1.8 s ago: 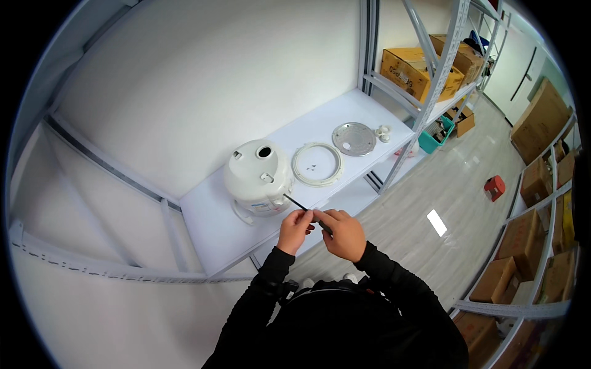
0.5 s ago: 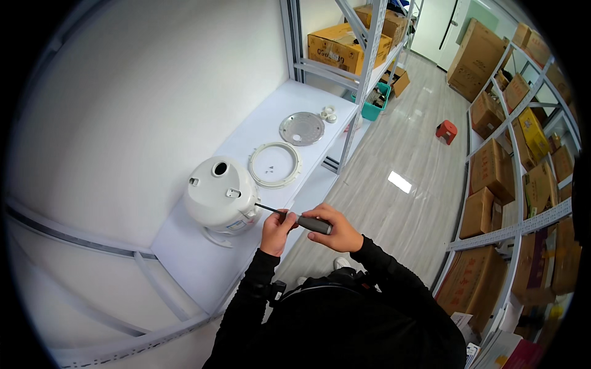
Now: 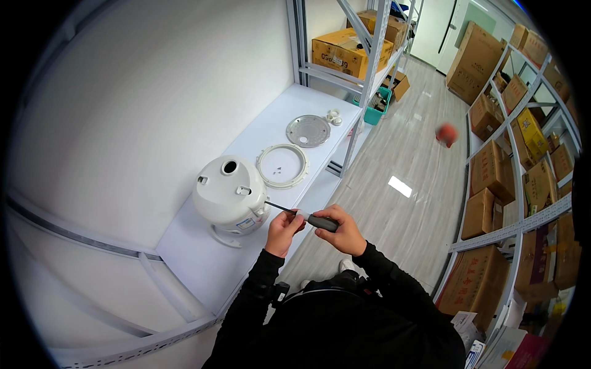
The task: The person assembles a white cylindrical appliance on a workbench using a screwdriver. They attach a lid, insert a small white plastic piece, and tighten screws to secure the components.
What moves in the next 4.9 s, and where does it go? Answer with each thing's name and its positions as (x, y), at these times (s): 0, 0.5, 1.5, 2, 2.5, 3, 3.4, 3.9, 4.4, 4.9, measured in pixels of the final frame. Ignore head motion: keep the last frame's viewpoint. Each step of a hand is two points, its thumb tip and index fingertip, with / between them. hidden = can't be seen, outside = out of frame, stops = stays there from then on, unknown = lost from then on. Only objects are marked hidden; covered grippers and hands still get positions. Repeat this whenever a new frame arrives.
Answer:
left hand: (299, 218)/(299, 211) (298, 217)/(299, 212) (296, 214)/(300, 213) (296, 212)/(300, 208) (294, 214)/(298, 208) (296, 214)/(295, 204) (301, 212)/(303, 210) (294, 211)/(300, 206) (265, 204)/(274, 201) (269, 202)/(273, 200)
right hand: (317, 227)/(316, 214) (319, 224)/(315, 226) (317, 232)/(318, 218) (320, 228)/(320, 216) (320, 227)/(317, 219) (321, 222)/(318, 217) (321, 225)/(321, 209) (323, 221)/(322, 211) (326, 221)/(324, 210) (323, 218)/(321, 206)

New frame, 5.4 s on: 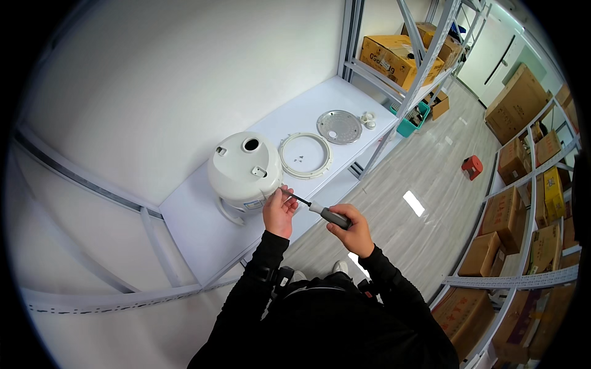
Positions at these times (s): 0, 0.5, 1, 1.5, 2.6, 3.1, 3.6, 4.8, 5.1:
grey-handled screwdriver: (315, 208) (314, 208) (316, 204) (311, 203) (313, 199) (313, 201) (314, 197) (308, 193) (309, 191)
right hand: (328, 225)/(331, 209) (326, 228)/(330, 209) (333, 218)/(335, 200) (329, 216)/(325, 203) (333, 217)/(324, 201) (331, 210)/(326, 201) (329, 207)/(326, 194) (327, 203)/(323, 192) (327, 205)/(322, 189)

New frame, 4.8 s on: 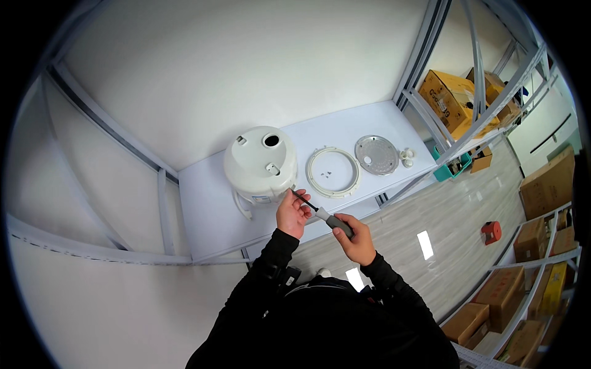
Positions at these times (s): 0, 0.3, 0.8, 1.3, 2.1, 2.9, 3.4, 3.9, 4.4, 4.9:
grey-handled screwdriver: (321, 213) (323, 211) (321, 214) (324, 215) (332, 211) (304, 185) (329, 171) (328, 174) (322, 170) (313, 164)
small metal screw: (292, 190) (290, 189) (290, 189) (292, 191) (284, 203) (210, 214) (219, 214) (228, 214) (236, 214) (236, 214)
left hand: (288, 190)/(302, 192) (287, 189)/(303, 190) (286, 190)/(303, 191) (289, 190)/(305, 191) (281, 205)/(284, 200) (217, 206)/(217, 205) (240, 215)/(241, 214) (239, 214)/(235, 206) (279, 209)/(271, 199) (285, 199)/(273, 196)
right hand: (335, 230)/(335, 217) (335, 232)/(335, 215) (332, 236)/(333, 219) (335, 236)/(334, 223) (353, 220)/(351, 207) (293, 203)/(298, 192) (307, 191)/(307, 186) (309, 195)/(307, 187) (312, 191)/(303, 175) (307, 185)/(297, 176)

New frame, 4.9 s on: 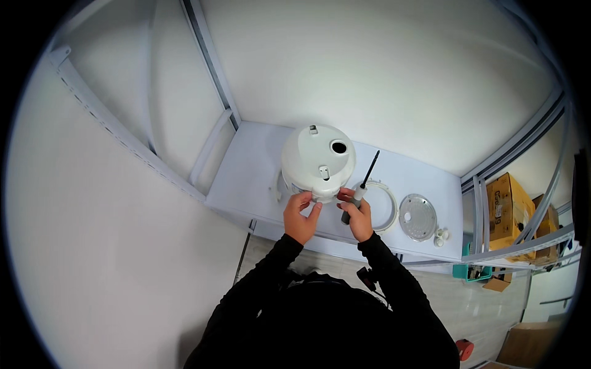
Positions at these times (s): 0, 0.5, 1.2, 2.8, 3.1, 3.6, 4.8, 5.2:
grey-handled screwdriver: (361, 190) (352, 183) (360, 204) (297, 186) (297, 187) (320, 188) (379, 168) (386, 172)
small white plastic hinge cover: (323, 196) (325, 199) (325, 202) (259, 182) (264, 188) stops
left hand: (318, 203)/(310, 195) (312, 194)/(308, 193) (309, 201)/(307, 191) (262, 196)/(254, 190) (265, 201)/(259, 196) (266, 204)/(262, 198) (303, 177)/(275, 150) (300, 190)/(279, 163)
right hand: (344, 204)/(341, 190) (335, 190)/(336, 190) (336, 210)/(341, 203) (282, 190)/(286, 186) (283, 191)/(287, 188) (305, 188)/(311, 182) (357, 171)/(363, 156) (364, 175)/(370, 156)

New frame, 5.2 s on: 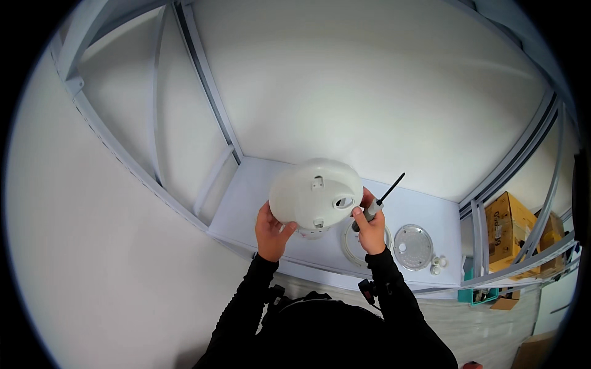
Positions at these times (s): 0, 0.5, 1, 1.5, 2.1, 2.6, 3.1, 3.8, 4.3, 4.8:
grey-handled screwdriver: (377, 205) (377, 221) (381, 225) (380, 240) (382, 245) (410, 264) (398, 260) (399, 231) (351, 214) (320, 201)
white domed cooker lid: (316, 196) (322, 230) (321, 233) (312, 252) (324, 223) (377, 240) (369, 242) stops
left hand: (294, 224)/(275, 198) (306, 245)/(299, 223) (306, 246)/(298, 224) (286, 241)/(280, 219) (288, 247)/(290, 221) (350, 252)/(352, 238) (346, 253)/(346, 246) (334, 245)/(333, 235) (297, 220)/(296, 213) (293, 206)/(291, 198)
right hand: (354, 209)/(361, 190) (356, 231)/(356, 209) (357, 236)/(357, 213) (349, 248)/(356, 239) (364, 242)/(366, 228) (395, 271)/(403, 253) (386, 268)/(389, 252) (389, 254)/(408, 228) (360, 223)/(374, 210) (318, 206)/(330, 193)

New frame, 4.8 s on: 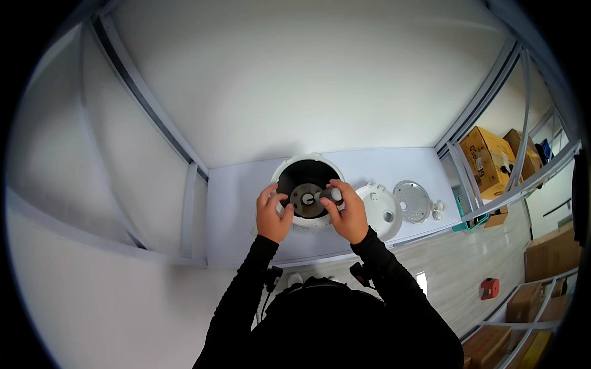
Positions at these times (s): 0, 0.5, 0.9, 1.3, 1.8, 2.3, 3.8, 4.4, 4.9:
grey-handled screwdriver: (325, 195) (316, 190) (314, 186) (318, 186) (336, 189) (433, 187) (428, 209) (412, 219) (397, 226)
white domed cooker lid: (375, 211) (375, 211) (375, 211) (375, 211) (375, 211) (375, 211) (399, 212) (374, 247) (357, 258)
left hand: (289, 206)/(285, 199) (294, 208)/(288, 204) (295, 209)/(287, 207) (294, 209)/(287, 207) (290, 208)/(286, 205) (344, 225)/(344, 221) (372, 225)/(365, 202) (348, 253)/(334, 239) (332, 269)/(317, 255)
right hand: (324, 200)/(332, 182) (312, 193)/(321, 176) (310, 189)/(319, 172) (313, 189)/(326, 167) (340, 193)/(365, 168) (423, 188)/(431, 175) (420, 217)/(421, 209) (403, 233)/(396, 212) (384, 240)/(378, 218)

